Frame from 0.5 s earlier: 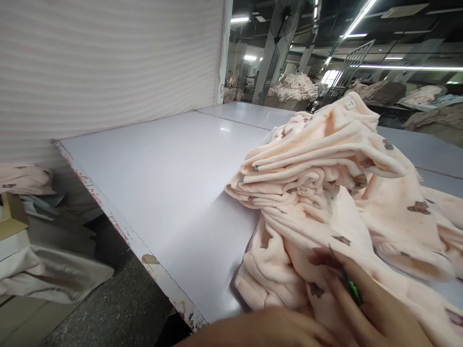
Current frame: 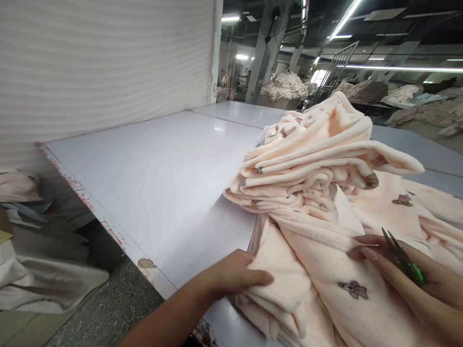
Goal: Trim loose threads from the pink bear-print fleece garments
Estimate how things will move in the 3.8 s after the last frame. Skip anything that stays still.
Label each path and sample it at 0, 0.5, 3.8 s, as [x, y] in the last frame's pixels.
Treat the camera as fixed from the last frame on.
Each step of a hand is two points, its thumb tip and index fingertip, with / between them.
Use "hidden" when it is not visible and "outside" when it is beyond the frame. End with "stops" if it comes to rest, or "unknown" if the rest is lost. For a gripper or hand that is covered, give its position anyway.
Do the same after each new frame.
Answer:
green-handled thread snips: [407, 263] [309, 261] [304, 283]
pink bear-print fleece garment: [347, 275] [358, 274] [339, 267]
left hand: [278, 282]/[274, 284] outside/[380, 311] [274, 263]/[272, 263]
right hand: [361, 255]/[355, 245] [313, 275]/[293, 259] [294, 283]/[286, 255]

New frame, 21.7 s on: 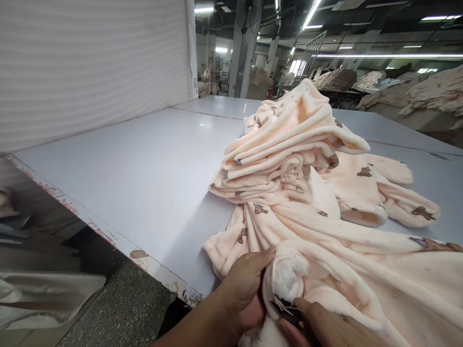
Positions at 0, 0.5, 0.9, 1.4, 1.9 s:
pink bear-print fleece garment: [333, 270] [339, 270] [333, 283] [342, 290] [333, 283]
left hand: [275, 247]/[297, 252] [284, 263]/[291, 267] [240, 289]/[232, 298] [332, 329]/[334, 337] [312, 330]/[313, 345]

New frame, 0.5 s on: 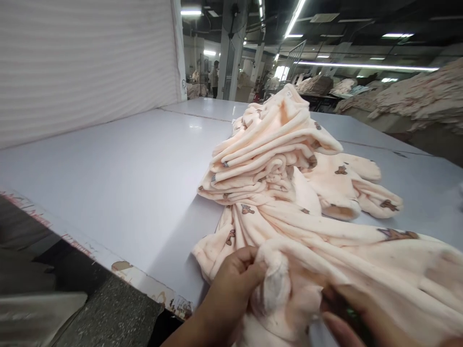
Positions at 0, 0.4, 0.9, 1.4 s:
pink bear-print fleece garment: [318, 265] [314, 277] [323, 283] [315, 277]
left hand: [269, 262]/[276, 266] [228, 292]/[220, 302] [314, 321]/[317, 329] [298, 325]/[299, 339]

